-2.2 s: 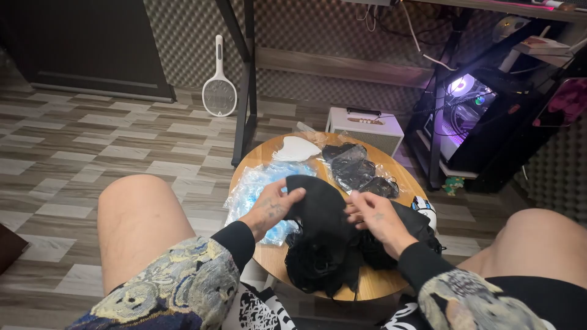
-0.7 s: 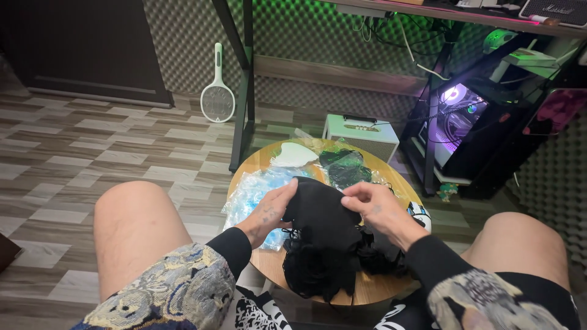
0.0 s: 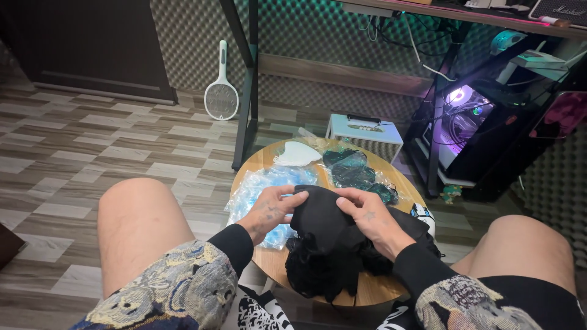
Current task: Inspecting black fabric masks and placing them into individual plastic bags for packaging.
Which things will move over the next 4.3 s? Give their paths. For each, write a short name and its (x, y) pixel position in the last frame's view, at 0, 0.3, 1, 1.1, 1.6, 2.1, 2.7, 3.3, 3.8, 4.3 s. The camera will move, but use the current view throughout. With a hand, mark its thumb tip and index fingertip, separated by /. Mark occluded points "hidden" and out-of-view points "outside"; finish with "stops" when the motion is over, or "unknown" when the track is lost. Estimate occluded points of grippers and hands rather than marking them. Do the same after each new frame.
stack of black fabric masks: (323, 216) (322, 215) (300, 193) (298, 192) (307, 198) (304, 196) (311, 197) (324, 216) (327, 221) (328, 221)
black fabric mask: hidden hidden hidden (330, 234) (333, 237) (347, 235) (331, 218) hidden hidden hidden
left hand: (306, 192)/(305, 194) (308, 191)/(305, 197) (297, 188)/(294, 194) (296, 188)/(294, 194) (303, 195)/(303, 199) (300, 195)/(299, 199) (319, 201)/(317, 208) (318, 190)/(321, 210) (306, 181)/(316, 185) (315, 179)/(325, 193)
right hand: (335, 199)/(330, 190) (341, 194)/(329, 192) (348, 227)/(349, 221) (341, 235)/(348, 220) (346, 234)/(357, 227) (364, 220)/(362, 216) (341, 200)/(338, 195) (329, 198)/(338, 195) (342, 195)/(335, 194) (338, 189)/(335, 195)

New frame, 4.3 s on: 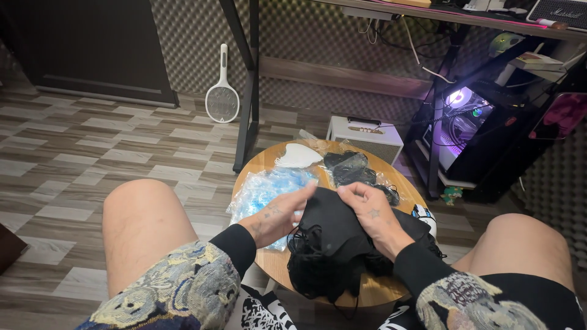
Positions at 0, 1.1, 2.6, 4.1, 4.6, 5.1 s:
stack of black fabric masks: (330, 222) (303, 191) (325, 212) (301, 193) stops
black fabric mask: hidden (330, 234) (328, 212) hidden hidden hidden
left hand: (317, 181)/(327, 194) (296, 187)/(299, 200) (309, 177)/(326, 200) (301, 188)/(298, 198) stops
right hand: (340, 190)/(337, 197) (347, 230)/(353, 225) (331, 187)/(335, 185) (341, 219)/(343, 213) (336, 241)/(343, 223) (354, 220)/(357, 220)

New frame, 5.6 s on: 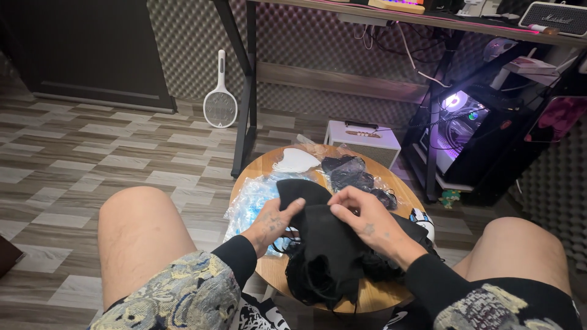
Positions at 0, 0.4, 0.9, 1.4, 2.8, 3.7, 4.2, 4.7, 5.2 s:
stack of black fabric masks: (302, 194) (306, 202) (326, 223) (324, 221) (301, 199) (303, 201) (307, 197) (315, 213) (323, 220)
black fabric mask: (328, 233) (329, 220) hidden hidden hidden hidden hidden hidden hidden
black fabric mask: hidden hidden hidden hidden (330, 238) (338, 235) (332, 236) (323, 217) hidden
left hand: (306, 199)/(303, 210) (326, 208)/(321, 223) (329, 203)/(329, 220) (320, 197)/(323, 210) (300, 195)/(297, 206) (296, 197)/(293, 205) (309, 198)/(304, 210) (326, 212)/(325, 220) (325, 186)/(324, 207)
right hand: (331, 208)/(331, 206) (333, 195)/(334, 194) (327, 194)/(329, 191) (336, 191)/(331, 195) (340, 244)/(345, 230) (354, 223)/(352, 224) (343, 215)/(335, 208) (332, 200)/(337, 198) (333, 195)/(339, 193)

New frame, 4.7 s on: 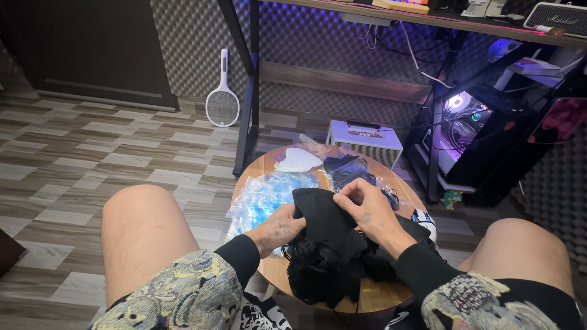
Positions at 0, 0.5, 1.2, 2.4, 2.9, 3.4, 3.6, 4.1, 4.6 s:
stack of black fabric masks: (317, 213) (325, 219) (330, 219) (310, 193) (311, 194) (300, 190) (302, 195) (322, 215) (326, 216)
black fabric mask: hidden hidden hidden (329, 236) (340, 236) (354, 225) (330, 214) (325, 215) hidden
left hand: (328, 212)/(327, 219) (327, 186)/(326, 206) (308, 185)/(309, 187) (310, 191)/(309, 203) (310, 192)/(308, 203) (304, 188)/(301, 200) (321, 194)/(316, 207) (325, 192)/(328, 207) (322, 192)/(324, 202)
right hand: (334, 199)/(339, 198) (335, 194)/(341, 193) (350, 194)/(338, 192) (338, 245)/(348, 224) (353, 224)/(352, 224) (370, 204)/(360, 197) (346, 197)/(346, 195) (333, 192)/(339, 189) (338, 184)/(332, 182)

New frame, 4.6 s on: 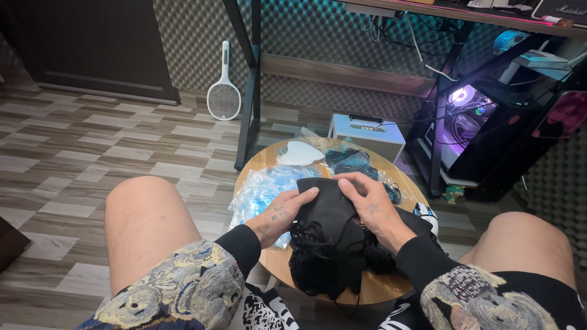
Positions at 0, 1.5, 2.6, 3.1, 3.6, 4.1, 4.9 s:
stack of black fabric masks: (327, 211) (303, 186) (300, 187) (317, 206) (326, 208) (335, 210) (331, 206)
black fabric mask: hidden (329, 233) (339, 235) (326, 208) (328, 208) hidden hidden
left hand: (323, 187)/(325, 197) (302, 184)/(300, 196) (299, 184)/(296, 197) (328, 204)/(326, 214) (319, 166)/(330, 193) (313, 175)/(312, 169) (308, 167)/(313, 173)
right hand: (339, 179)/(333, 177) (336, 245)/(345, 223) (342, 216)/(339, 217) (341, 190)/(345, 189) (344, 187)/(349, 183) (350, 187)/(342, 185) (343, 183)/(338, 179)

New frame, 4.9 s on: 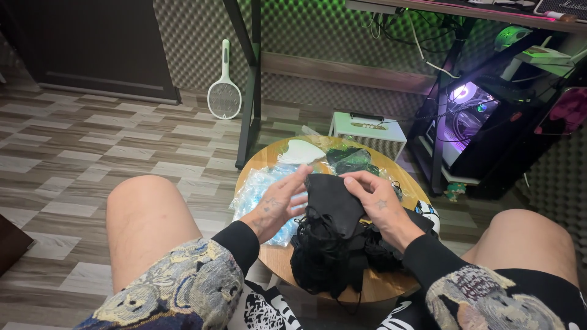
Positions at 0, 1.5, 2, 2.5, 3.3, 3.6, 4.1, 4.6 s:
stack of black fabric masks: (332, 204) (301, 187) (303, 186) (320, 206) (335, 210) (332, 210) (327, 207) (303, 187)
black fabric mask: hidden (340, 227) (333, 223) (325, 204) hidden hidden hidden hidden
left hand: (309, 165)/(314, 171) (295, 185)/(290, 192) (304, 184)/(297, 192) (329, 201)/(326, 209) (321, 176)/(318, 163) (309, 170)/(316, 174) (331, 202)/(330, 201) (296, 188)/(294, 193)
right hand: (345, 180)/(339, 177) (359, 218)/(361, 220) (357, 204)/(353, 208) (347, 192)/(345, 186) (350, 191)/(344, 190) (351, 190)/(343, 193) (348, 180)/(340, 181) (350, 220)/(356, 213)

